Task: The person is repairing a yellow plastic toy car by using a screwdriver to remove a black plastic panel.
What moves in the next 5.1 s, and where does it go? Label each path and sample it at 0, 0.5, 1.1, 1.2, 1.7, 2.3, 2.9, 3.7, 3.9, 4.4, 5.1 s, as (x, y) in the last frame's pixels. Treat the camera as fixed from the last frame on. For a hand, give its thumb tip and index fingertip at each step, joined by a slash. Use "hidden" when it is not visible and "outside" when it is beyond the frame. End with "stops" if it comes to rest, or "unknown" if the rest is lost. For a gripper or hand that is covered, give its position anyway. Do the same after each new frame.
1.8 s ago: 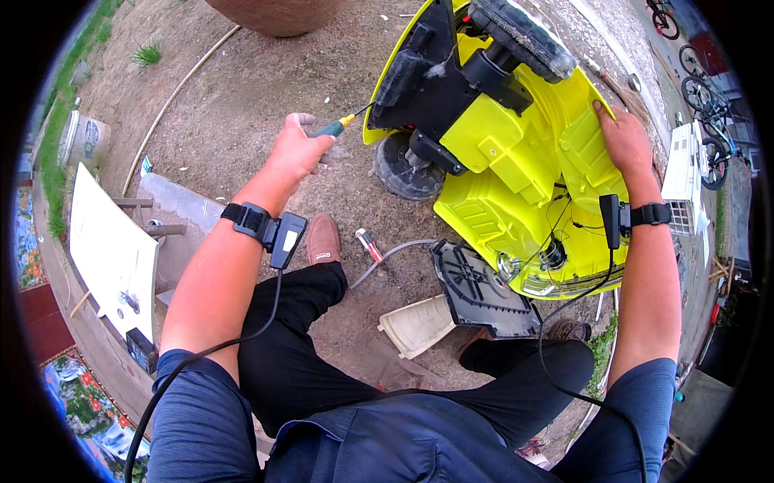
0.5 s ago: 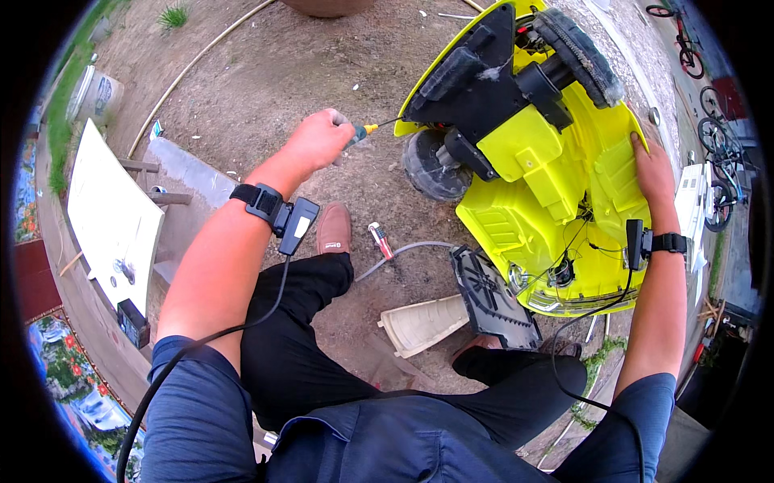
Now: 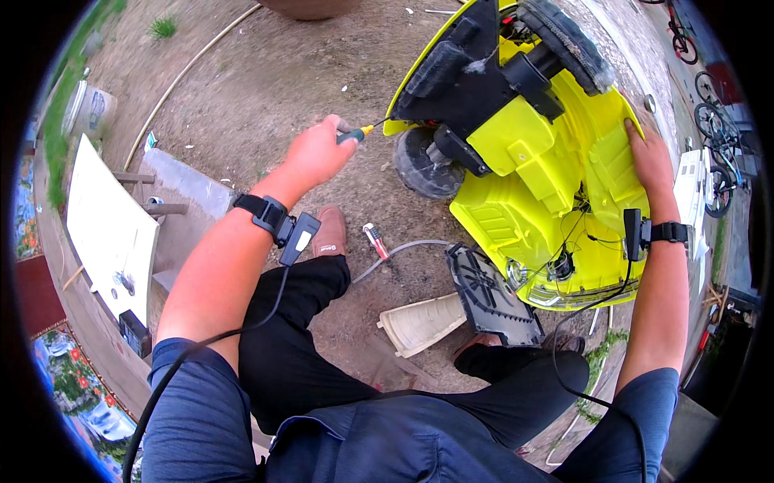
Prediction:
left hand: (349, 144)/(341, 136) (346, 156)/(345, 142) (347, 155)/(350, 143) (343, 153)/(351, 141) (360, 154)/(352, 143) (359, 150)/(355, 147) (349, 147)/(349, 136) (361, 147)/(356, 137) (361, 140)/(359, 144) (358, 155)/(356, 138) (346, 136)/(352, 123)

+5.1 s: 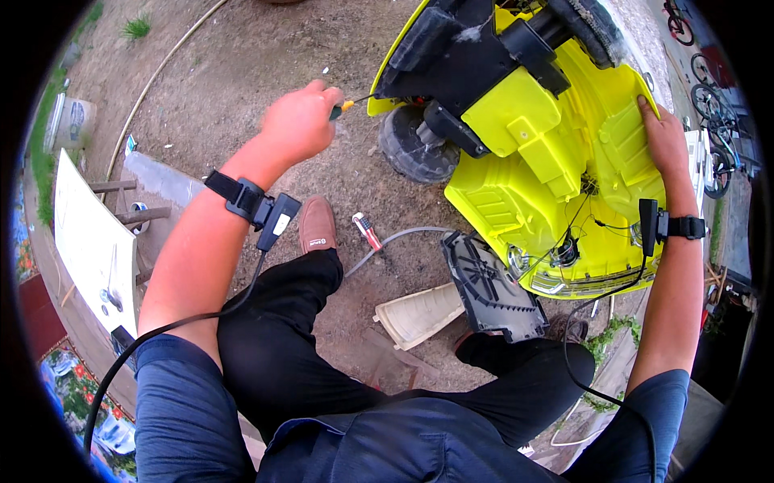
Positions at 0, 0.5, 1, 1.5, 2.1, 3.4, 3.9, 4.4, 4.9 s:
screwdriver with green and yellow handle: (340, 110) (342, 121) (350, 110) (342, 117) (335, 107) outside outside outside (480, 5)
yellow plastic toy car: (526, 134) (528, 135) (528, 136) (528, 135) (526, 132) (529, 135) (567, 132) (574, 115) (562, 118)
left hand: (323, 121)/(330, 106) (346, 121)/(342, 123) (335, 132)/(336, 116) (341, 116)/(339, 118) (321, 120)/(315, 101) (468, 2)/(454, 1) outside (549, 0)/outside (534, 20)/outside
right hand: (640, 99)/(641, 101) (640, 98)/(645, 104) (640, 98)/(645, 108) (640, 97)/(645, 107) (640, 97)/(643, 107) (633, 97)/(637, 112) (626, 101)/(628, 115) (619, 106)/(624, 122) (619, 123)/(628, 131)

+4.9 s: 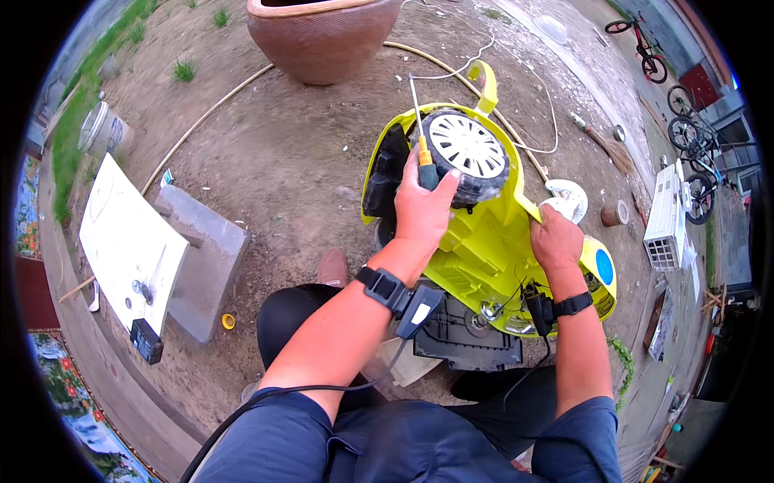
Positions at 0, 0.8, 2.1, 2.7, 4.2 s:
screwdriver with green and yellow handle: (426, 164) (350, 139) (590, 147) (507, 202) (442, 256)
yellow plastic toy car: (478, 227) (489, 224) (575, 244) (566, 242) (539, 232)
left hand: (455, 175)/(421, 148) (366, 154)/(353, 144) (600, 178)/(582, 146) (519, 214)/(510, 204) (457, 259)/(457, 255)
right hand: (535, 217)/(545, 221) (549, 248)/(558, 242) (582, 235)/(603, 238) (620, 224)/(628, 226) (538, 180)/(564, 166)

